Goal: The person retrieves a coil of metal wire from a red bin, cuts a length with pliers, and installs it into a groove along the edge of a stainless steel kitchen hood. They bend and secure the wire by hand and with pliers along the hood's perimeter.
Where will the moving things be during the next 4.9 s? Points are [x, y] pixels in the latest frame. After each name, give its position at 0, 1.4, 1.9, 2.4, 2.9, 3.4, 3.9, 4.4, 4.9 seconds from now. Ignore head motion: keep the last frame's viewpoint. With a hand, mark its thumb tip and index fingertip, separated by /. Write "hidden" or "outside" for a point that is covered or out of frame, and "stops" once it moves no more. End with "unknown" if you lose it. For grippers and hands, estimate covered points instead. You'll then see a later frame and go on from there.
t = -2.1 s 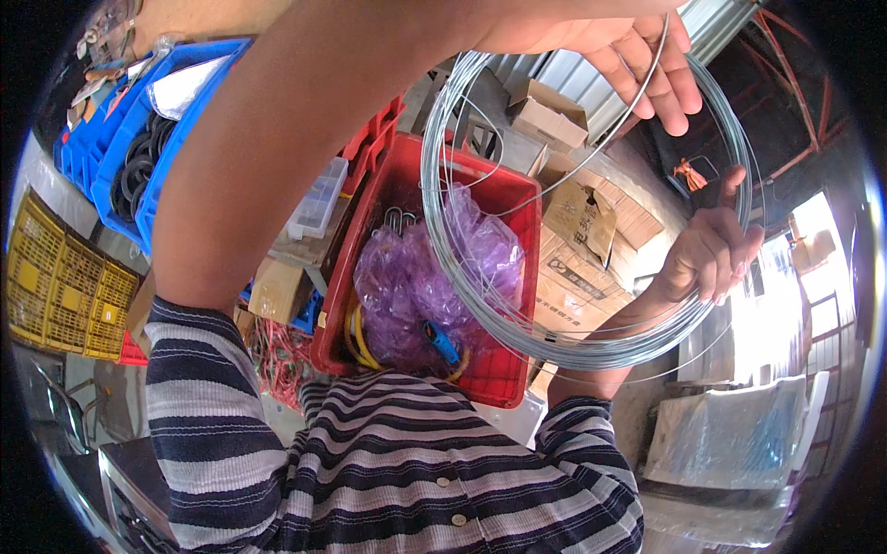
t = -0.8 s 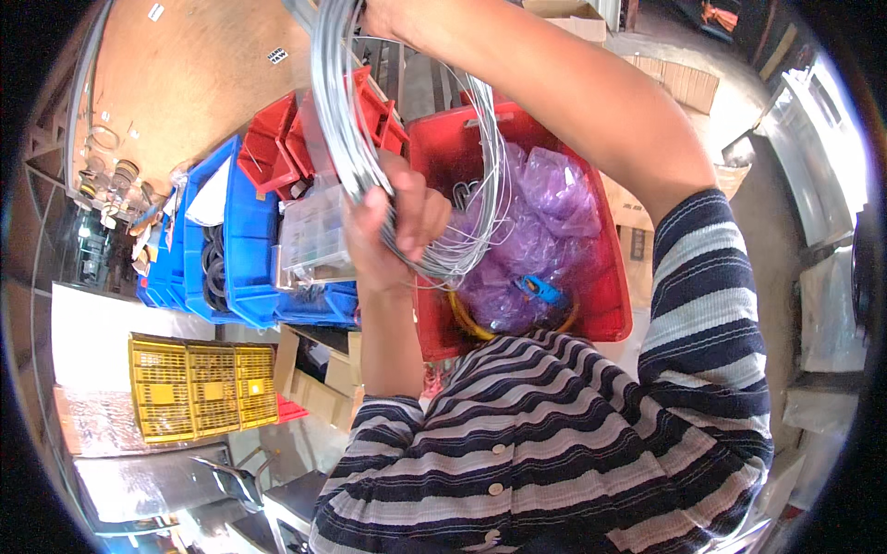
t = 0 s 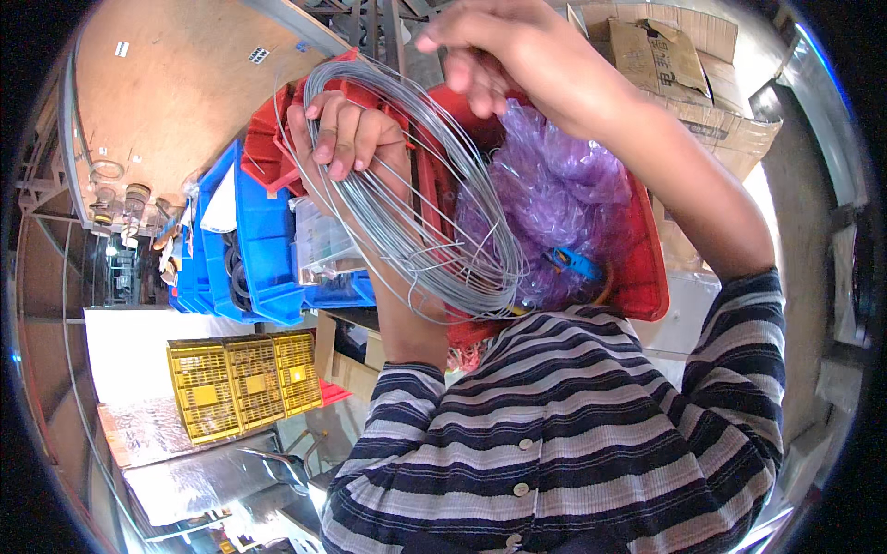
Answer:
coil of silver metal wire: [409, 191] [431, 217] [442, 220] [438, 215] [445, 220] [438, 222] [442, 236] [447, 242] [431, 244]
left hand: [291, 109]/[304, 117] [301, 113]/[306, 130] [306, 115]/[310, 133] [310, 121]/[331, 115] [355, 169]/[422, 153] [364, 196]/[388, 197] [377, 285]/[390, 281] [399, 306]/[412, 301] [345, 276]/[410, 264]
right hand: [438, 32]/[433, 53] [491, 214]/[469, 208] [519, 201]/[504, 187] [527, 252]/[528, 251] [514, 344]/[521, 334] [482, 366]/[490, 342] [501, 165]/[500, 158] [475, 132]/[473, 128] [539, 52]/[536, 45]

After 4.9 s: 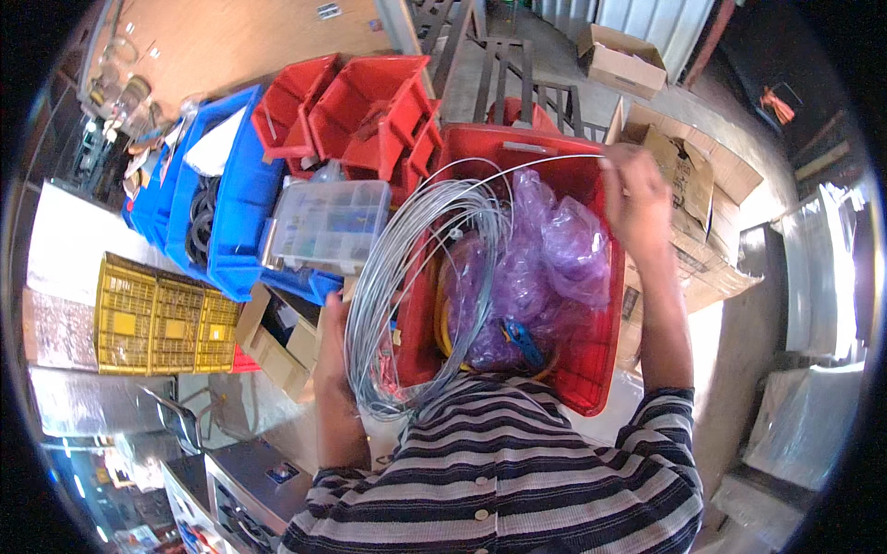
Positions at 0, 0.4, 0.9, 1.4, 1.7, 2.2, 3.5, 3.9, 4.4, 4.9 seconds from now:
coil of silver metal wire: [427, 295] [412, 314] [406, 331] [431, 330] [445, 306] [422, 290] [395, 301] [402, 302] [395, 304] [386, 306]
orange and black pliers: hidden hidden hidden hidden hidden hidden hidden hidden [524, 321] [526, 375]
left hand: [324, 287]/[389, 294] [349, 287]/[377, 243] [416, 350]/[414, 335] [402, 311]/[397, 308] [409, 305]/[406, 303] [395, 294]/[387, 288] [315, 276]/[312, 266] [332, 272]/[333, 272] [341, 277]/[346, 275] [361, 279]/[365, 268]
right hand: [605, 162]/[608, 156] [728, 163]/[731, 148] unknown

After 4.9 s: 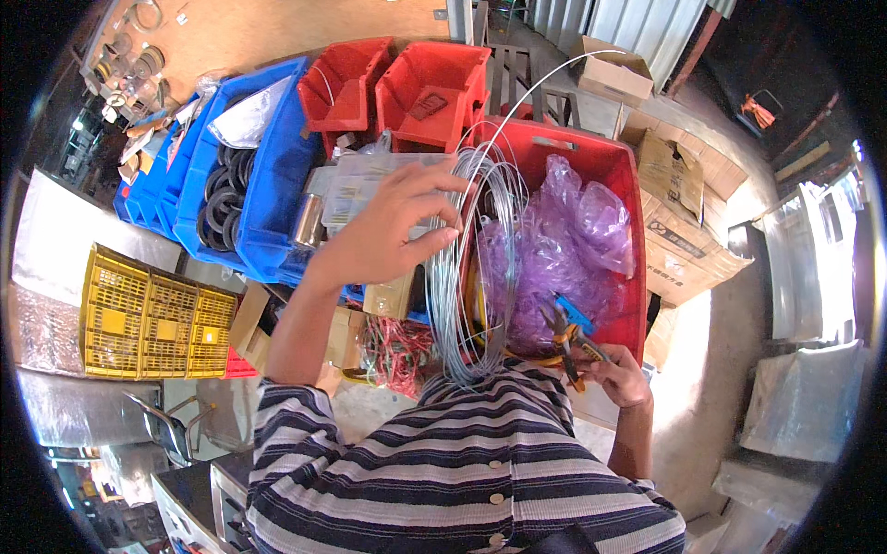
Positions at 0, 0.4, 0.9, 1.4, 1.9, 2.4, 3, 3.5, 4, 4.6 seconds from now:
coil of silver metal wire: [475, 263] [480, 261] [469, 262] [469, 257] [471, 257] [471, 251] [473, 243] [487, 233] [488, 237] [492, 226]
orange and black pliers: [571, 343] [573, 290] [510, 308] [505, 300] [505, 313] [494, 312] [496, 303] [486, 301] [497, 305] [502, 304]
left hand: [451, 236]/[453, 226] [495, 228]/[503, 208] [476, 224]/[502, 191] [478, 223]/[488, 198] [474, 214]/[460, 208] [477, 222]/[469, 212] [469, 242]/[474, 232] [476, 267]/[489, 256] [472, 288]/[510, 284] [487, 279]/[523, 274]
right hand: [591, 363]/[577, 352] [607, 351]/[559, 298] [575, 342]/[506, 309] [556, 328]/[495, 300] [562, 354]/[529, 349] [559, 365]/[513, 340] [560, 345]/[509, 327] [562, 319]/[500, 322] [563, 298]/[500, 309] [531, 313]/[507, 335]

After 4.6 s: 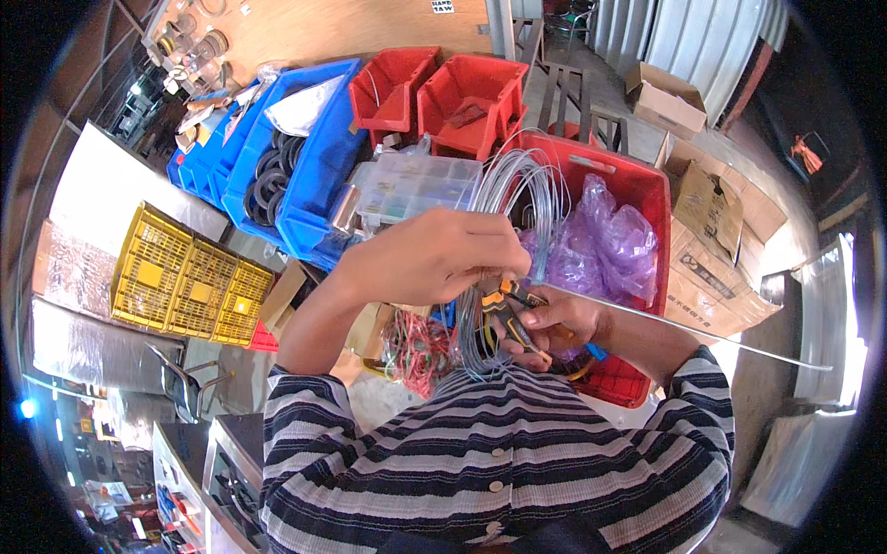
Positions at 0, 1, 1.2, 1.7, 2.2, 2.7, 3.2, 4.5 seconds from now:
coil of silver metal wire: [516, 235] [475, 274] stops
orange and black pliers: [503, 305] [545, 320] [563, 347] [589, 324] [581, 308] [523, 306] [336, 522] outside
cut length of metal wire: hidden [612, 126] [494, 107] [404, 314] [303, 356] [305, 512] outside outside
left hand: [485, 274]/[517, 273] [558, 205]/[564, 194] [487, 208]/[496, 194] [439, 304]/[437, 295] [397, 364]/[389, 352] [402, 501]/[391, 497] outside [737, 547]/[734, 543]
right hand: [528, 317]/[506, 337] [560, 339]/[536, 347] [582, 375]/[542, 370] [581, 334]/[571, 327] [584, 289]/[576, 293] [543, 292]/[512, 271] [339, 499]/[336, 489] outside

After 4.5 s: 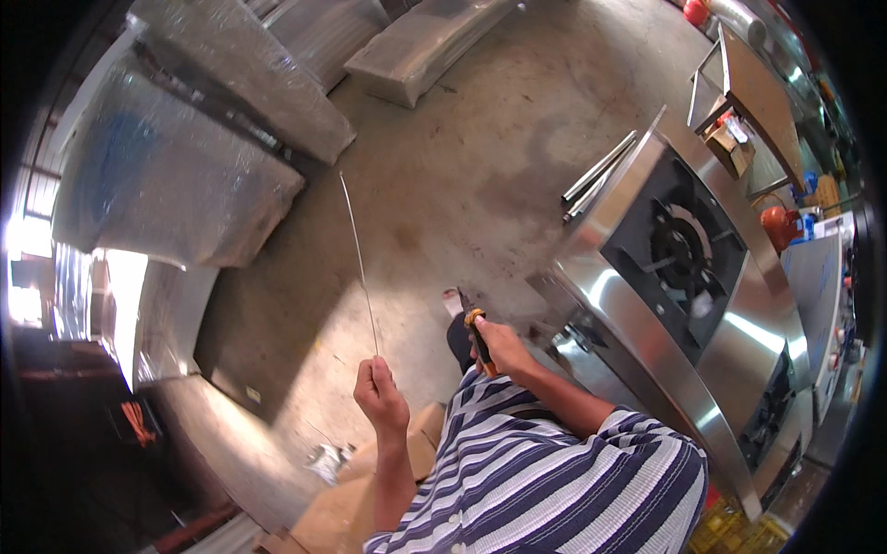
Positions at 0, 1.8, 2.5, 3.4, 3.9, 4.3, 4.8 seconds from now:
orange and black pliers: [475, 327] [697, 151] [697, 238] [710, 235] stops
cut length of metal wire: [360, 270] [699, 75] hidden [748, 250] [749, 225] [758, 248] [751, 289]
left hand: [372, 354]/[385, 375] [682, 53]/[676, 51] [777, 210]/[776, 208] [770, 303]/[764, 311] [720, 344]/[714, 355] [723, 342]/[718, 349] [729, 339]/[726, 343]
right hand: [477, 318]/[471, 344] [685, 151]/[673, 162] [684, 230]/[675, 241] [751, 252]/[750, 262] [751, 226]/[750, 235] [760, 248]/[759, 258] [754, 288]/[747, 297]

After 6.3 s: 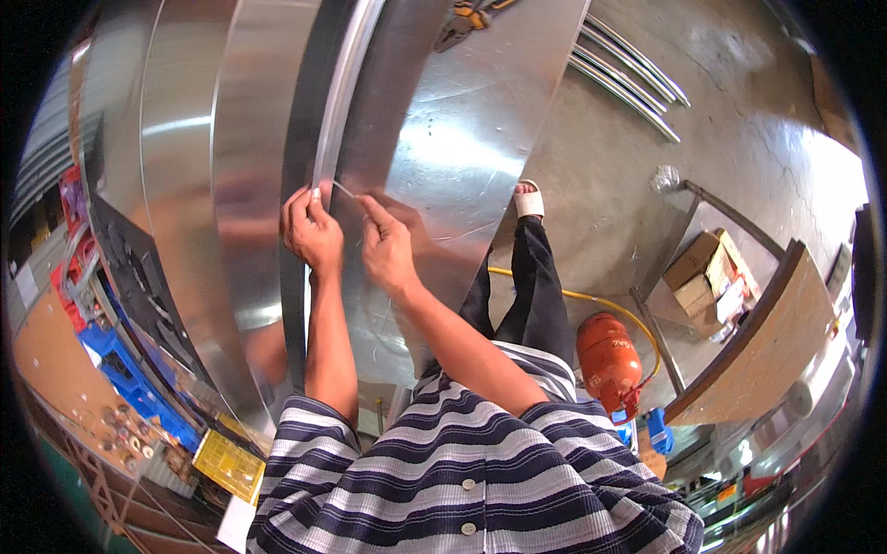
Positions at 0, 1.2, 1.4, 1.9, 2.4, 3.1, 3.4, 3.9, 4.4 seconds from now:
cut length of metal wire: [381, 229] [471, 230] [474, 233] [466, 255] [468, 250] [470, 255] [468, 256] [460, 249] [469, 249]
right hand: [367, 217]/[363, 199] [392, 197]/[387, 179] [391, 198]/[387, 181] [392, 200]/[387, 189] [391, 199]/[386, 189] [393, 194]/[390, 188] stops

